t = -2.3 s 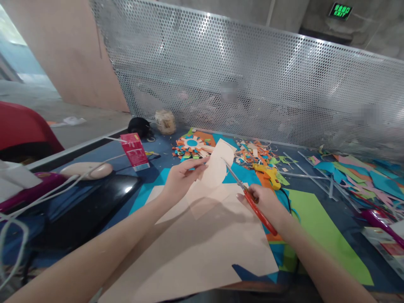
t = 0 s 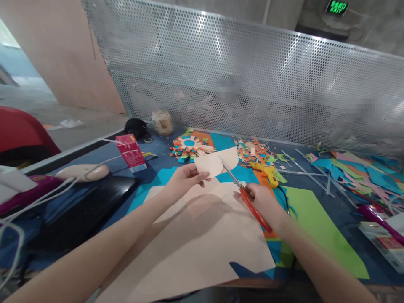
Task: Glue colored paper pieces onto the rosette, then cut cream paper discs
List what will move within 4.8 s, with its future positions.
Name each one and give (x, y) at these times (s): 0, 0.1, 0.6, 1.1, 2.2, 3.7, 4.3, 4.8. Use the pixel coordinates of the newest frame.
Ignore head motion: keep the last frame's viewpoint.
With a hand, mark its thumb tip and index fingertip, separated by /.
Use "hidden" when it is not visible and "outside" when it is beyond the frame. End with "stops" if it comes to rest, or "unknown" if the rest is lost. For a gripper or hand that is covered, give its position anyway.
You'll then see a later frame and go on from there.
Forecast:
cream paper disc: (210, 165) (211, 167) (211, 165) (212, 168) (211, 165) (215, 174) (213, 173) (217, 178)
cream paper offcut: (230, 157) (232, 160) (234, 164) (235, 172) (221, 190) stops
left hand: (213, 173)/(211, 171) (215, 176)/(212, 174) (208, 169)/(206, 172) (209, 172)/(206, 177) (206, 166)/(203, 165) (216, 175)/(210, 177) (214, 172)/(209, 175) (220, 178)/(217, 179)
right hand: (232, 193)/(244, 199) (232, 194)/(244, 200) (235, 191)/(246, 200) (233, 192)/(245, 200) (234, 193)/(246, 200) (233, 193)/(240, 188) (233, 197)/(242, 197) (237, 200)/(243, 197)

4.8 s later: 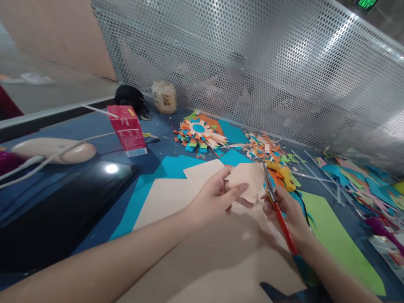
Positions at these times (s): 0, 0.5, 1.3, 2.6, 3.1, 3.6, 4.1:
cream paper disc: (246, 181) (243, 171) (240, 169) (236, 166) (239, 171) (236, 169) (235, 172)
left hand: (254, 183)/(243, 180) (247, 175)/(239, 177) (237, 172)/(233, 178) (230, 164)/(226, 168) (234, 169)/(228, 172) (231, 165)/(225, 168) (230, 167)/(224, 168)

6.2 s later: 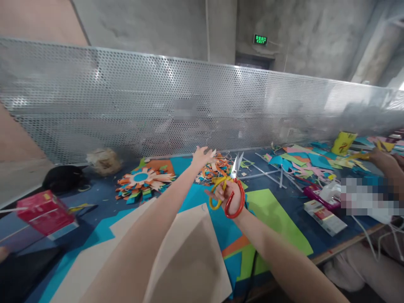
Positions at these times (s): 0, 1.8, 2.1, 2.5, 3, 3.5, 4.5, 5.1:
red and yellow scissors: (232, 185) (205, 209) (204, 207) (207, 202) (209, 199) (210, 202) (207, 209) (207, 207)
cream paper disc: hidden hidden (166, 218) (178, 201) (177, 201) (186, 213) (185, 211) (182, 220)
left hand: (216, 146)/(216, 145) (165, 230)/(162, 221) (171, 225)/(167, 218) (180, 200)/(179, 208) (173, 204)/(175, 209) (186, 214)/(186, 222) (181, 215)/(171, 235) (182, 223)/(169, 238)
right hand: (226, 180)/(224, 189) (194, 215)/(201, 224) (195, 214)/(197, 221) (196, 210)/(202, 219) (191, 209)/(203, 204) (189, 213)/(203, 206) (185, 225)/(201, 214) (186, 217)/(203, 208)

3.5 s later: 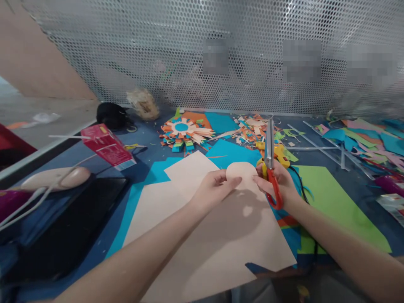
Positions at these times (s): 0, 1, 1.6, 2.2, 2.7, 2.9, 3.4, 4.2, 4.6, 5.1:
red and yellow scissors: (271, 171) (270, 178) (271, 176) (268, 189) (264, 193) stops
cream paper disc: (242, 176) (243, 174) (240, 182) (220, 159) (224, 168) (224, 169) (222, 169) (222, 168) (219, 164) (219, 164)
left hand: (245, 177)/(240, 184) (239, 177)/(228, 194) (240, 186)/(227, 196) (227, 167)/(225, 174) (237, 177)/(234, 183) (239, 177)/(235, 183) (234, 173)/(231, 186) (233, 175)/(234, 183) (229, 171)/(228, 179) (231, 171)/(227, 180)
right hand: (247, 177)/(259, 172) (244, 188)/(259, 181) (247, 181)/(263, 176) (247, 192)/(260, 182) (242, 197)/(258, 188) (242, 198)/(260, 189) (243, 200)/(254, 187) (244, 198)/(263, 190) (245, 198)/(256, 189) (244, 198)/(259, 190)

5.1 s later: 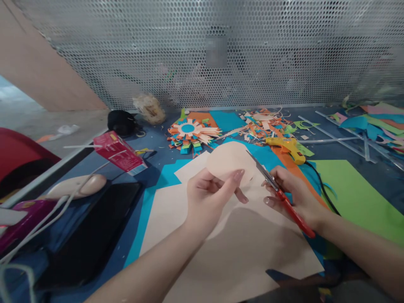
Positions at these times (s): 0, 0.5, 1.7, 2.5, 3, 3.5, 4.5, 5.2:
red and yellow scissors: (280, 193) (280, 192) (279, 191) (279, 190) (278, 188) (279, 187) (276, 186) (275, 184)
cream paper disc: (230, 164) (233, 168) (229, 159) (232, 162) (229, 152) stops
left hand: (244, 171)/(240, 181) (249, 174)/(248, 181) (241, 168)/(238, 176) (241, 169)/(239, 178) (231, 161)/(231, 172) (231, 161)/(230, 168) (217, 152)/(215, 152) (217, 152)/(215, 154)
right hand: (259, 199)/(275, 190) (260, 198)/(278, 191) (258, 198)/(276, 192) (258, 197)/(276, 192) (259, 193)/(273, 191) (258, 191)/(274, 190) stops

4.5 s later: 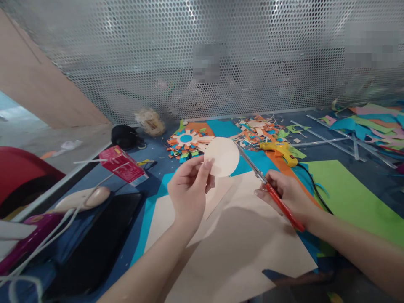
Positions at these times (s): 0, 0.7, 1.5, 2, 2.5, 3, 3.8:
left hand: (211, 159)/(210, 160) (211, 159)/(209, 161) (208, 158)/(208, 159) (205, 158)/(205, 157) (206, 158)/(206, 158) (202, 156)/(203, 154) (209, 157)/(211, 150)

